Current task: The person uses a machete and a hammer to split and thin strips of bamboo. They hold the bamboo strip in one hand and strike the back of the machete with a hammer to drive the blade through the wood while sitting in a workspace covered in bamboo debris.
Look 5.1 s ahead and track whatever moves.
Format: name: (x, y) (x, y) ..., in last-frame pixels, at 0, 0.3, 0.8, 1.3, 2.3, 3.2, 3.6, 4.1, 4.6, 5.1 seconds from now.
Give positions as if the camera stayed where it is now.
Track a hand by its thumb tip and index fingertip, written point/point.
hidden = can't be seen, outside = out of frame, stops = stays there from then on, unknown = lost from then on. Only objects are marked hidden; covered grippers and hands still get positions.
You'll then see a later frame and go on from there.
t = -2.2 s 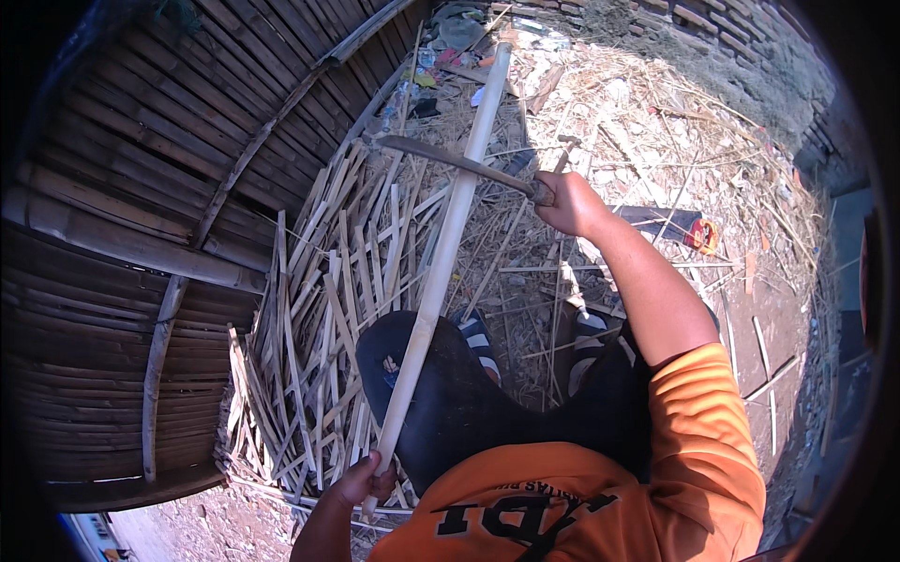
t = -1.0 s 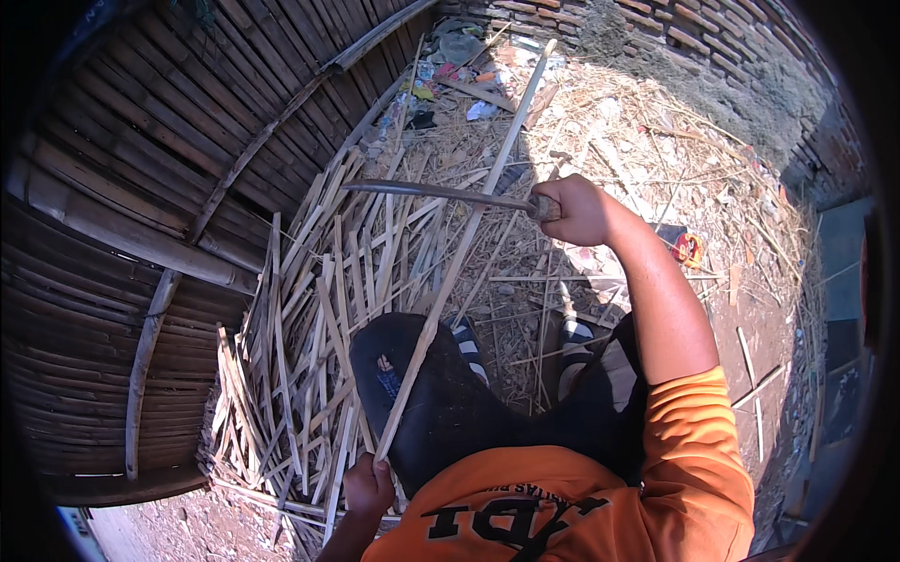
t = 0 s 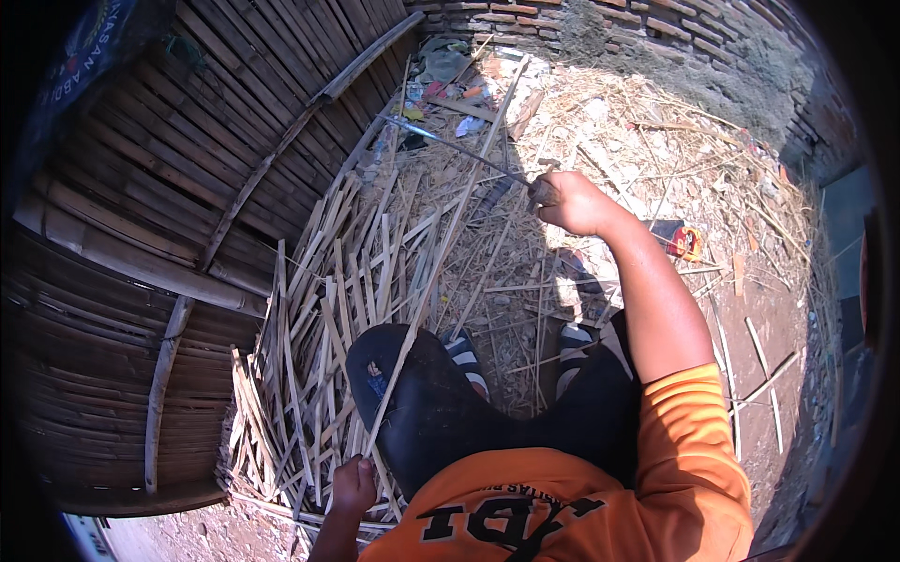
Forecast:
machete with wooden handle: (475, 157) (491, 147) (467, 161) (446, 210) (478, 189) (470, 189) (475, 188) (474, 179) (457, 204) (443, 227)
long pale bamboo strip: (442, 256) (446, 252) (445, 259) (446, 259) (469, 254) (466, 254) (453, 253) stops
left hand: (367, 459)/(366, 474) (363, 458)/(364, 474) (365, 460)/(368, 477) (368, 454)/(373, 471) (369, 445)/(373, 466) stops
right hand: (541, 221)/(535, 206) (541, 220)/(540, 207) (536, 224)/(532, 205) (539, 229)/(528, 209) (556, 233)/(553, 214) (552, 238)/(542, 220) (549, 237)/(538, 221) (550, 229)/(543, 212) (547, 242)/(540, 224) (540, 253)/(532, 234)

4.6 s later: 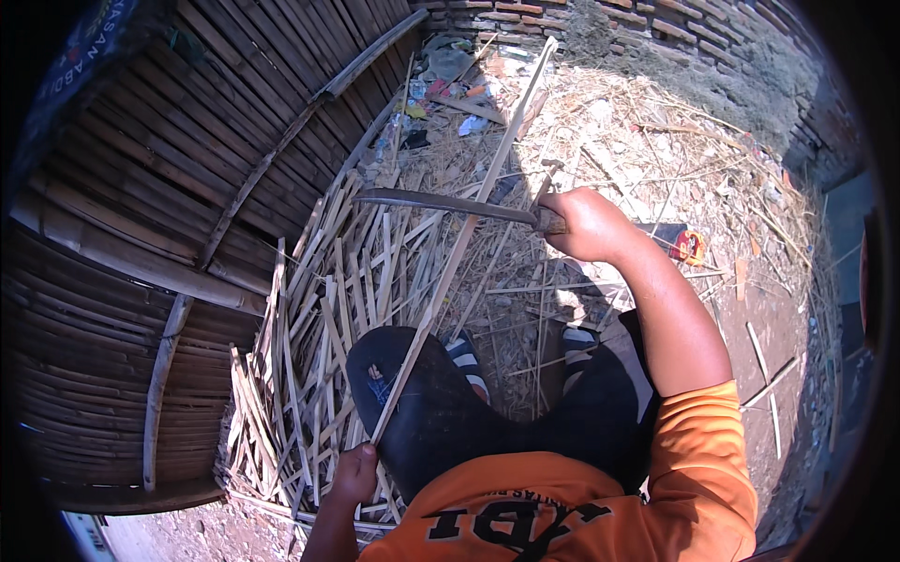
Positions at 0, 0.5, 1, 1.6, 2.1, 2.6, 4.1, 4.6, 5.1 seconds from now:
machete with wooden handle: (461, 207) (446, 230) (446, 244) (443, 299) (466, 221) (482, 174) (447, 236) (433, 295) (438, 295)
long pale bamboo strip: (458, 250) (453, 249) (452, 254) (464, 249) (461, 246) (450, 243) (426, 252) (445, 257) (451, 256)
right hand: (552, 246)/(545, 228) (545, 258)/(536, 238) (542, 261)/(536, 241) (541, 278)/(533, 256) (551, 251)/(547, 234) (554, 235)/(549, 217) (551, 236)/(544, 221) (538, 257)/(530, 241) (542, 264)/(527, 244)

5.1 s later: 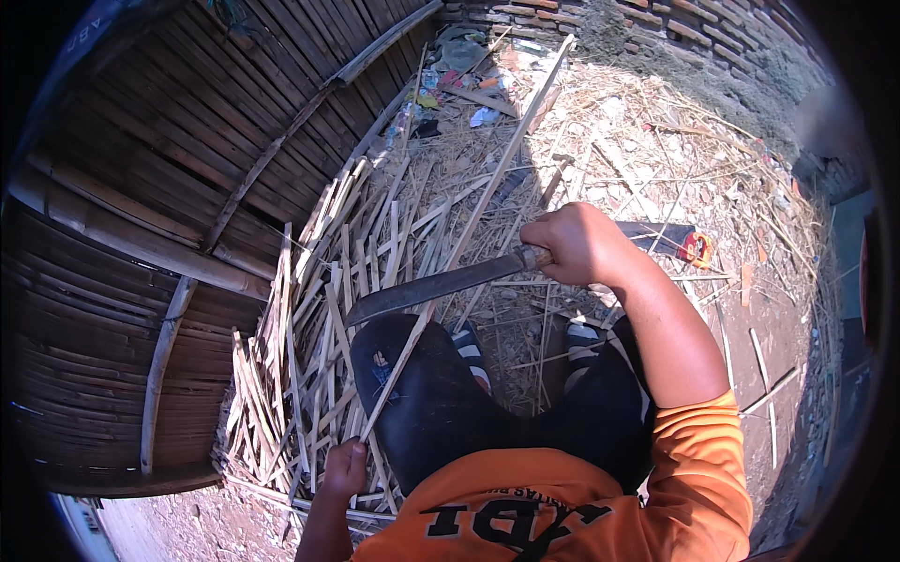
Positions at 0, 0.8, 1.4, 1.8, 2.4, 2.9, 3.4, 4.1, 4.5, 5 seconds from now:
machete with wooden handle: (447, 282) (441, 318) (482, 186) (482, 185) (545, 114) (466, 203) (455, 274) (517, 146) (522, 133) (494, 172)
right hand: (554, 256)/(540, 235) (533, 275)/(528, 260) (558, 231)/(552, 212) (562, 226)/(560, 213) (585, 193)/(589, 179) (563, 235)/(558, 218) (560, 252)/(553, 234) (585, 206)/(581, 191) (591, 200)/(584, 177) (588, 212)/(583, 198)

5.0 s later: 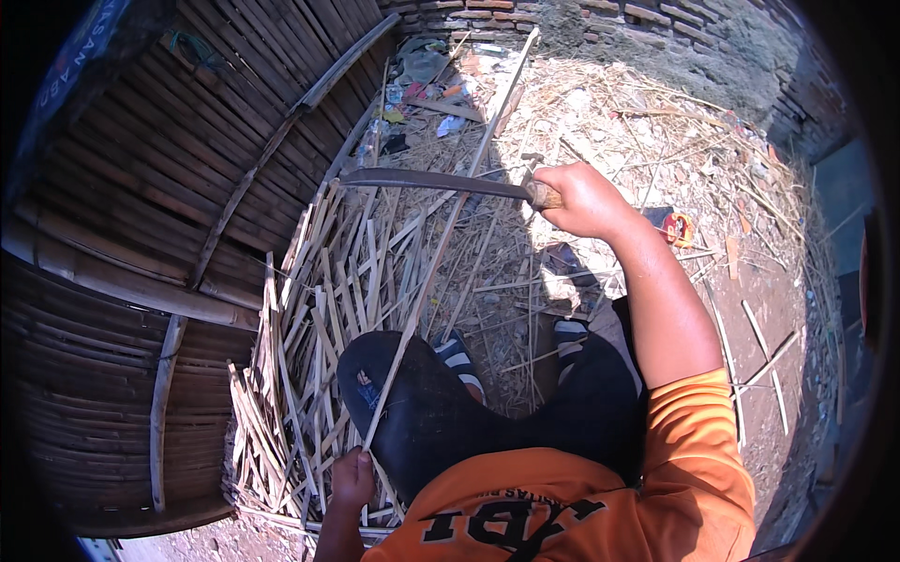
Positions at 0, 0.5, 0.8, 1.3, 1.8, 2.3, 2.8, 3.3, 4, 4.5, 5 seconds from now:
machete with wooden handle: (453, 183) (433, 258) (442, 196) (434, 235) (491, 132) (481, 137) (436, 226) (446, 243) (563, 104) (583, 136) (598, 164)
long pale bamboo strip: (442, 246) (441, 244) (441, 243) (442, 249) (441, 250) (438, 251) (441, 250) (438, 254) (311, 245) (293, 272) (293, 272)
left hand: (367, 452)/(365, 468) (361, 452)/(363, 472) (359, 451)/(362, 474) (360, 452)/(363, 475) (359, 453)/(364, 476) (360, 453)/(366, 476) (359, 457)/(365, 476) (360, 457)/(365, 476) (299, 391)/(309, 409) (351, 349)/(317, 344) (412, 347)/(373, 331)
right hand: (551, 210)/(544, 196) (541, 222)/(527, 209) (541, 212)/(531, 196) (543, 210)/(533, 194) (559, 192)/(555, 176) (557, 196)/(552, 178) (543, 220)/(533, 204) (549, 216)/(541, 201) (599, 182)/(610, 174) (616, 208)/(625, 203) (630, 233)/(636, 225)

